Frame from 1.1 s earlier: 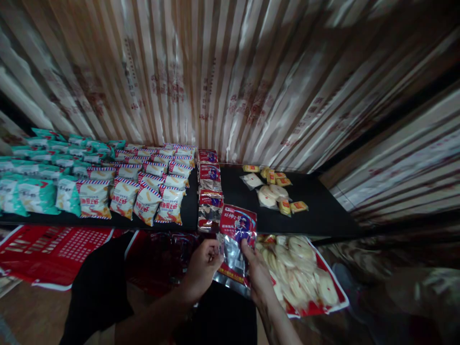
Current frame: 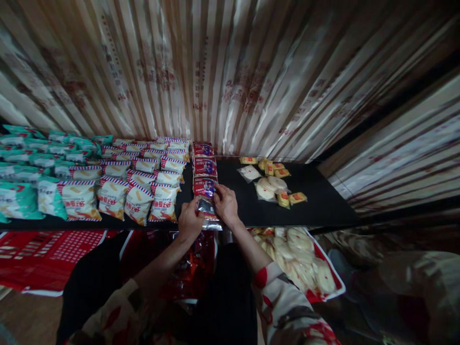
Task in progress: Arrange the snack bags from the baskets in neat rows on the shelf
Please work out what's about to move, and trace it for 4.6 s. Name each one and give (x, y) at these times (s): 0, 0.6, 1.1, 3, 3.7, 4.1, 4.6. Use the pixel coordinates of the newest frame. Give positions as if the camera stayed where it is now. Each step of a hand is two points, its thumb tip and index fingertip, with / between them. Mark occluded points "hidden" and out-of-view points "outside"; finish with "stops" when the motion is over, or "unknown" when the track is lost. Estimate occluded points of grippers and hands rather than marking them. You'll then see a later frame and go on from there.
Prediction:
red and silver snack bag: hidden hidden hidden (154, 261) (163, 270) (195, 251) (222, 221)
left hand: (199, 212)/(197, 199) (201, 214)/(199, 200) (202, 214)/(199, 202) (144, 251)/(146, 245) (153, 252)/(154, 248) (186, 241)/(184, 233) (209, 233)/(201, 208)
right hand: (217, 194)/(215, 186) (213, 194)/(210, 187) (204, 195)/(203, 187) (158, 250)/(163, 254) (171, 277)/(170, 262) (203, 259)/(200, 249) (229, 223)/(227, 219)

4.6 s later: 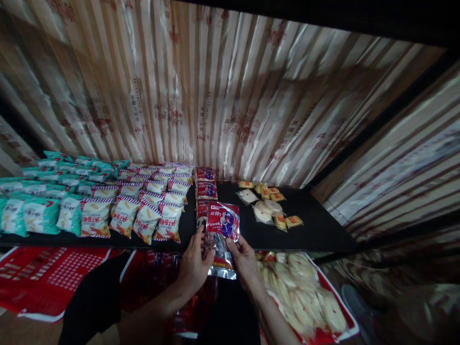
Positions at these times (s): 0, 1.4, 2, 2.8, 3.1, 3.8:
red and silver snack bag: (221, 239) (206, 178) (203, 176) (203, 180) (202, 181) (202, 177)
left hand: (210, 250)/(202, 227) (211, 194)/(210, 186) (208, 192)/(208, 185) (212, 198)/(206, 189) (210, 199)/(206, 190) (214, 195)/(207, 186)
right hand: (227, 240)/(226, 238) (214, 178)/(214, 175) (200, 175)/(201, 170) (197, 178)/(200, 172) (198, 179)/(200, 173) (203, 173)/(205, 167)

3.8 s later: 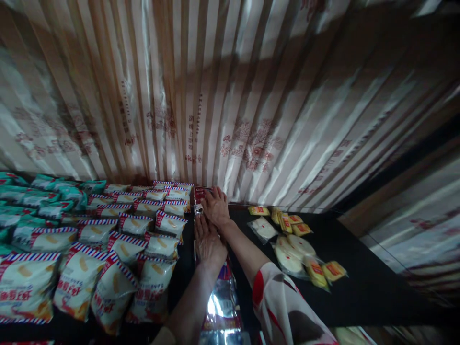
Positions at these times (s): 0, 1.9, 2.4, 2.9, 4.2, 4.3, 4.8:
red and silver snack bag: hidden outside outside outside (209, 225) stops
right hand: (203, 200)/(205, 191) outside outside outside (223, 223)/(220, 218) (223, 223)/(220, 218) (198, 221)/(202, 207)

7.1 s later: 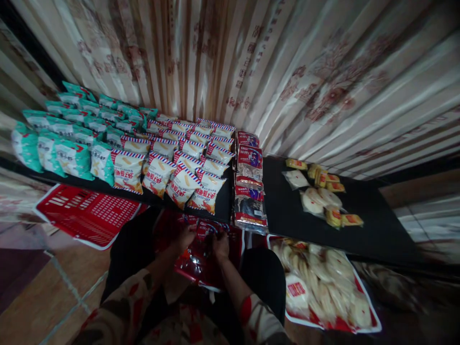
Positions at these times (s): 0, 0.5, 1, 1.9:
red and silver snack bag: (205, 239) (200, 240) (211, 254) (269, 194)
left hand: (201, 228)/(200, 226) (205, 239)/(201, 235) (211, 275)/(206, 271) (259, 208)/(259, 201)
right hand: (216, 233)/(216, 229) (204, 236)/(204, 241) (225, 255)/(221, 256) (289, 188)/(294, 177)

